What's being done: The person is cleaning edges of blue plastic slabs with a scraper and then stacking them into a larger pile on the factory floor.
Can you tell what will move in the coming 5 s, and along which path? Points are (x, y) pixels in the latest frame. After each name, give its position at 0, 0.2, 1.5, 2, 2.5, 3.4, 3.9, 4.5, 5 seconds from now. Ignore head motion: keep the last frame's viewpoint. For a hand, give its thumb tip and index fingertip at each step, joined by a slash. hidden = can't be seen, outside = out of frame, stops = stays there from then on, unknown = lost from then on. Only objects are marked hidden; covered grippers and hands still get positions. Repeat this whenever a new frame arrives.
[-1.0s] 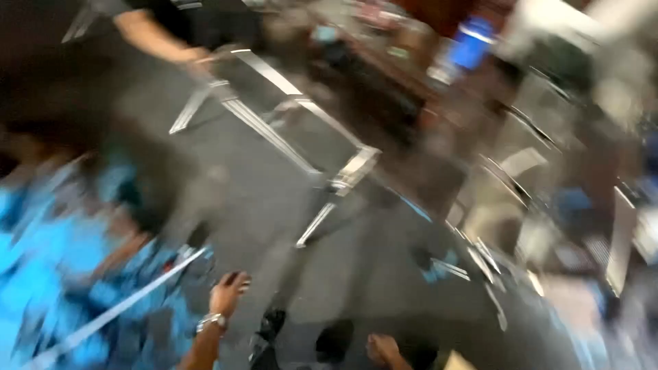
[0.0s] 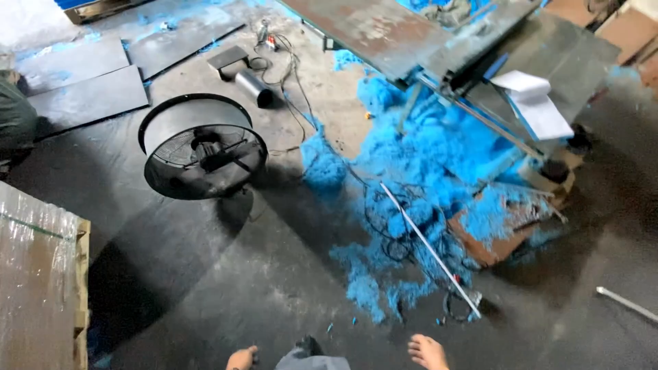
left hand: (259, 346)/(259, 350) (239, 288)/(239, 294) unknown
right hand: (415, 336)/(412, 340) (374, 302)/(373, 306) (142, 160)/(145, 164) (144, 97)/(145, 97) (159, 76)/(160, 80) outside outside outside outside

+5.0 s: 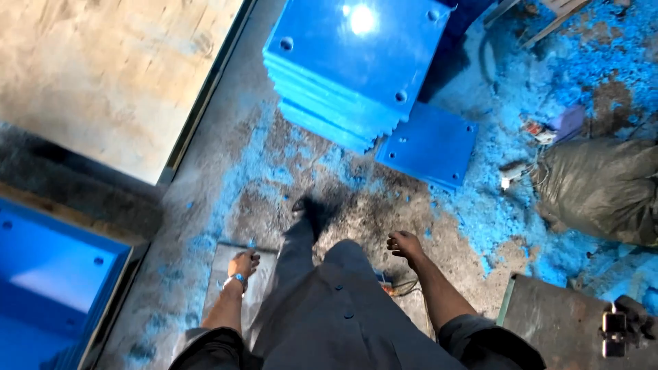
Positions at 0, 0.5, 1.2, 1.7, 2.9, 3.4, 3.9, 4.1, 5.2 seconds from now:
bunch of blue plastic slabs with four holes: (360, 46) (360, 46) (361, 44) (374, 58) (351, 136) (287, 193) (281, 214) (278, 217) (282, 219)
left hand: (252, 248)/(257, 251) (275, 88)/(264, 89) (295, 53)/(280, 63) (314, 82)/(298, 93) (299, 206)/(314, 214) (312, 255)/(319, 247) (328, 237)/(327, 228) (327, 236)/(326, 226) (331, 255)/(333, 250)
right hand: (392, 233)/(391, 235) (416, 113)/(412, 121) (440, 77)/(437, 95) (451, 41)/(436, 64) (385, 54)/(386, 64) (236, 142)/(250, 143) (230, 194)/(240, 180) (229, 203)/(238, 189) (233, 186)/(232, 175)

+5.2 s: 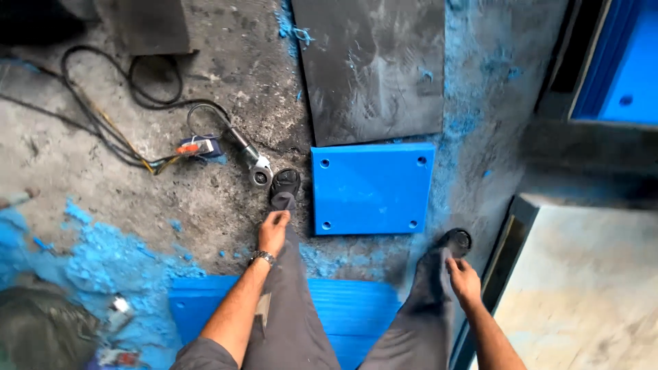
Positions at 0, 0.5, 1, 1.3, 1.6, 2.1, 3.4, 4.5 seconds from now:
bunch of blue plastic slabs with four holes: outside outside outside outside outside outside outside (398, 339)
left hand: (289, 212)/(287, 212) (388, 310)/(385, 303) outside outside outside outside outside outside
right hand: (449, 257)/(451, 264) (589, 178)/(585, 185) (465, 245)/(470, 240) (473, 263)/(478, 255) (520, 226)/(525, 227) (473, 225)/(479, 226) outside/(386, 362) (414, 222)/(420, 212)

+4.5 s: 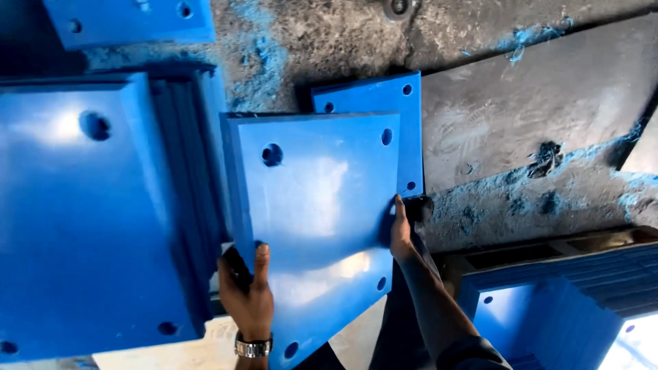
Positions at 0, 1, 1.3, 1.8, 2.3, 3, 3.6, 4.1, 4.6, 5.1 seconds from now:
bunch of blue plastic slabs with four holes: (319, 226) (388, 140) (388, 140) (388, 140) (388, 140) (388, 140) (388, 140) hidden hidden hidden
bunch of blue plastic slabs with four holes: (82, 216) (82, 216) (82, 216) (34, 219) (134, 218) (239, 211) (394, 168) (394, 144) stops
bunch of blue plastic slabs with four holes: hidden hidden hidden hidden (64, 197) (64, 197) (64, 197) (64, 197) (64, 197) (156, 174)
left hand: (263, 244)/(244, 240) (336, 181)/(332, 174) (292, 230)/(280, 218) outside (41, 247)/(48, 258) (150, 247)/(153, 239) (328, 162)/(325, 162) (329, 185)/(323, 182) outside outside
right hand: (402, 197)/(393, 200) (438, 170)/(439, 176) (368, 217)/(365, 215) (213, 233)/(237, 217) (281, 212)/(291, 198) (359, 190)/(359, 195) (459, 167)/(448, 189) (415, 195)/(422, 195) (224, 239)/(230, 233) (203, 234)/(215, 238)

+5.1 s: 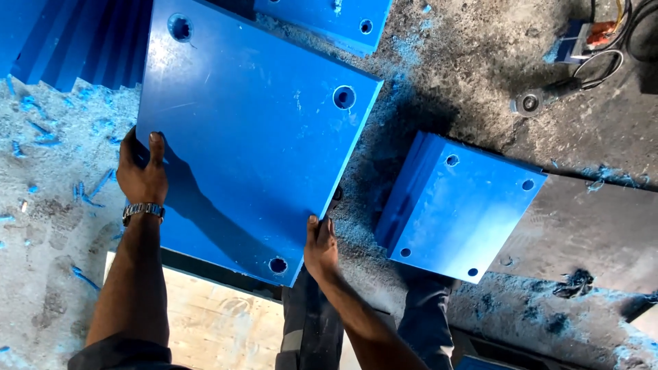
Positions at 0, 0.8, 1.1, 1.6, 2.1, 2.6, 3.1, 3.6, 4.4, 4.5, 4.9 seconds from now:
bunch of blue plastic slabs with four holes: (252, 139) (293, 183) (327, 198) (414, 237) (463, 211) (486, 225) (484, 223) (485, 216) (487, 225) stops
bunch of blue plastic slabs with four holes: hidden (197, 127) (197, 127) (197, 127) (197, 127) (197, 127) (197, 127) (197, 127) (197, 127) (197, 127) (276, 144)
left hand: (157, 136)/(137, 130) (211, 185)/(193, 183) (260, 205)/(244, 198) (383, 215)/(364, 217) (418, 203)/(403, 206) (339, 197)/(329, 189) (396, 265)/(390, 276) (396, 260)/(398, 257) (253, 176)/(226, 164) (200, 152)/(157, 142) (177, 135)/(158, 141)
right hand: (315, 217)/(313, 224) (383, 221)/(375, 208) (422, 222)/(406, 210) (480, 266)/(464, 257) (516, 247)/(513, 251) (435, 260)/(437, 259) (510, 275)/(515, 280) (519, 272)/(502, 275) (379, 230)/(371, 228) (340, 227)/(330, 223) (332, 193)/(337, 193)

